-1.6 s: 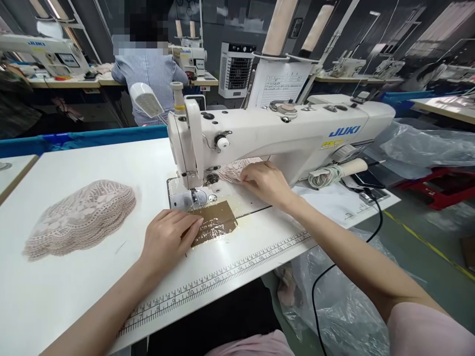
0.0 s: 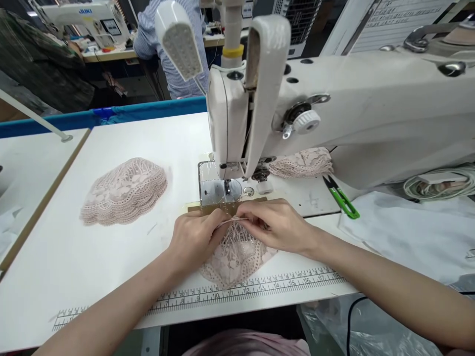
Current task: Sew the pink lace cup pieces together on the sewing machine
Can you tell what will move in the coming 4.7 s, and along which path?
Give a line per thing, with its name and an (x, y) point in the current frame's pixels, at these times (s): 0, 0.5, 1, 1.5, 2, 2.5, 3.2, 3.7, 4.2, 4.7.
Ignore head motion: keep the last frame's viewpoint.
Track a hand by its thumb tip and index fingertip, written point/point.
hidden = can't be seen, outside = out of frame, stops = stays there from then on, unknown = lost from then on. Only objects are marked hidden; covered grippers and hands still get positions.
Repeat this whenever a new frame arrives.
pink lace cup piece: (237, 251) (234, 250) (232, 251) (231, 252) (230, 255) (227, 260) (238, 239) (237, 227) stops
left hand: (229, 220)/(226, 221) (230, 224)/(229, 225) (228, 224)/(230, 222) (228, 224)/(229, 226) (224, 226)/(229, 230) (230, 228)/(234, 227) (226, 221)/(233, 213) (228, 214)/(236, 203) (228, 213)/(234, 200) (228, 213)/(233, 200)
right hand: (242, 219)/(238, 218) (245, 218)/(242, 221) (245, 219)/(245, 225) (246, 219)/(244, 226) (245, 224)/(242, 227) (246, 236)/(246, 241) (235, 201)/(232, 204) (240, 205)/(236, 196) stops

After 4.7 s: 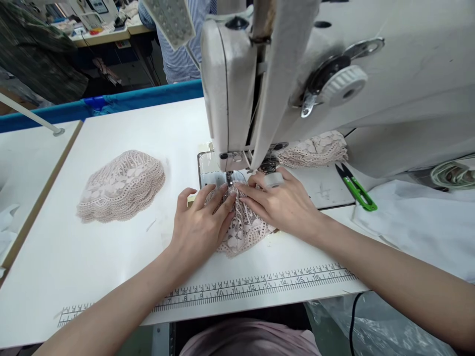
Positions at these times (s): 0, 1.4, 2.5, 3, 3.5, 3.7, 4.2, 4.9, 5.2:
pink lace cup piece: (242, 222) (239, 203) (238, 205) (234, 206) (236, 198) (235, 195) (232, 190) stops
left hand: (230, 208)/(236, 194) (222, 219)/(221, 230) (224, 214)/(232, 215) (222, 221)/(239, 210) (218, 210)/(236, 200) (215, 205)/(234, 195) (215, 201)/(234, 189) (232, 212)/(236, 207) (234, 223)/(239, 207)
right hand: (244, 196)/(241, 188) (256, 213)/(257, 214) (257, 208)/(247, 212) (256, 213)/(245, 216) (254, 201)/(243, 206) (253, 198)/(241, 201) (251, 193)/(238, 196) (247, 201)/(241, 204) (250, 204)/(241, 207)

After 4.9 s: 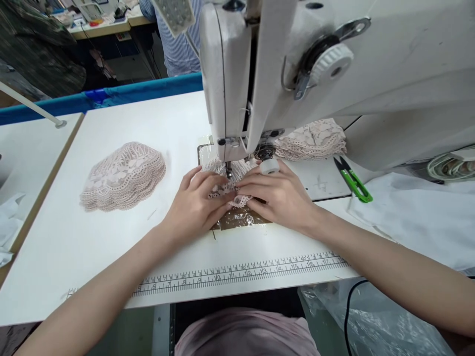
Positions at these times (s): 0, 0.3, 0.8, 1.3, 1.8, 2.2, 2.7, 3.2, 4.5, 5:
pink lace cup piece: (233, 181) (234, 181) (232, 175) (231, 166) (230, 167) (230, 165) (227, 163) (226, 162) (229, 206) (234, 207)
left hand: (230, 201)/(234, 196) (232, 212)/(237, 197) (230, 204)/(236, 188) (229, 201)/(236, 184) (230, 204)/(234, 190) (225, 199)/(234, 186) (228, 195)/(233, 182) (227, 195)/(233, 181) (221, 190)/(232, 181) (228, 198)/(236, 185)
right hand: (245, 190)/(239, 193) (247, 192)/(239, 196) (247, 184)/(237, 189) (242, 185)/(234, 183) (241, 192)/(235, 186) (240, 190)/(235, 182) (240, 186)/(235, 177) (239, 185)/(233, 175) (243, 191)/(236, 188) (244, 186)/(235, 174)

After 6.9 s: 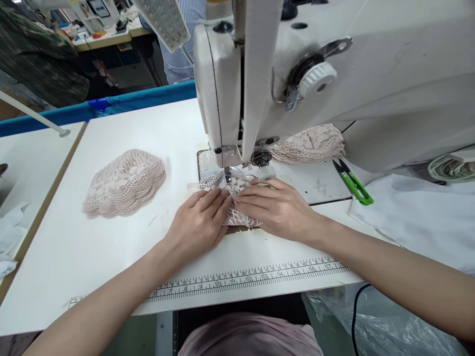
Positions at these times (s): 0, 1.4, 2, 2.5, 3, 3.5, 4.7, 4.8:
pink lace cup piece: (232, 200) (230, 193) (225, 183) (222, 177) (222, 175) (220, 168) (223, 238) (226, 238)
left hand: (227, 215)/(232, 199) (224, 209)/(234, 196) (226, 206)/(235, 195) (226, 203)/(231, 191) (229, 209)/(229, 194) (230, 202)/(229, 184) (225, 206)/(210, 193) (223, 201)/(213, 195)
right hand: (246, 201)/(238, 208) (244, 199)/(233, 202) (243, 196)/(232, 197) (240, 194)/(233, 192) (248, 195)/(232, 193) (249, 188)/(234, 184) (241, 224)/(256, 234) (241, 224)/(259, 233)

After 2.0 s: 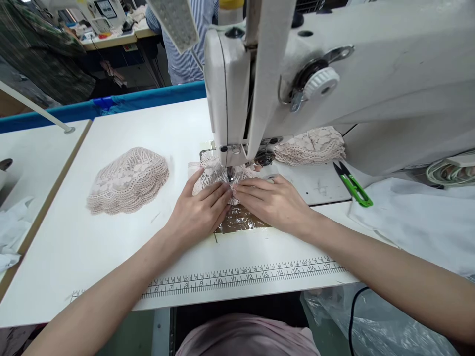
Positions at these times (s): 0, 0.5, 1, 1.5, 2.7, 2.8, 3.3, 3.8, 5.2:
pink lace cup piece: (227, 182) (225, 176) (225, 174) (223, 167) (225, 235) (228, 236) (232, 239) (237, 244) (242, 249)
left hand: (228, 204)/(237, 194) (228, 201)/(233, 190) (231, 207)/(231, 192) (231, 201)/(231, 183) (227, 204)/(212, 191) (225, 199)/(215, 193) (224, 198)/(218, 197) (217, 199)/(219, 202) (226, 205)/(226, 208)
right hand: (245, 195)/(234, 196) (242, 193)/(235, 191) (250, 194)/(234, 192) (251, 188)/(236, 184) (243, 221)/(258, 232) (243, 221)/(260, 231) (237, 209)/(243, 210) (240, 205)/(254, 210) (244, 208)/(240, 201)

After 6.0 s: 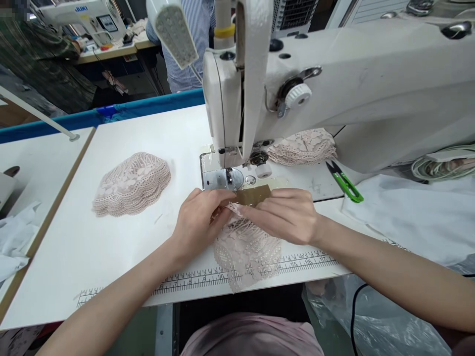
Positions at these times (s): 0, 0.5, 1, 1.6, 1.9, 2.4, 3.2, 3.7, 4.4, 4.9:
pink lace cup piece: (246, 245) (261, 252) (258, 232) (257, 220) (257, 216) (258, 214) (258, 207) (252, 197) (248, 194) (243, 186)
left hand: (226, 204)/(232, 201) (243, 222)/(237, 229) (230, 205)/(238, 200) (230, 203)/(241, 193) (232, 201)/(238, 190) (232, 201)/(237, 190) (228, 196)/(235, 186) (229, 194)/(236, 191) (231, 199)/(236, 200) (238, 214)/(237, 199)
right hand: (247, 208)/(245, 214) (243, 210)/(244, 213) (239, 186)/(236, 185) (240, 194)/(236, 182) (240, 191)/(237, 180) (240, 189)/(235, 180) (242, 190)/(236, 183) (246, 189)/(238, 187) (247, 194)/(240, 197) (248, 198)/(240, 201)

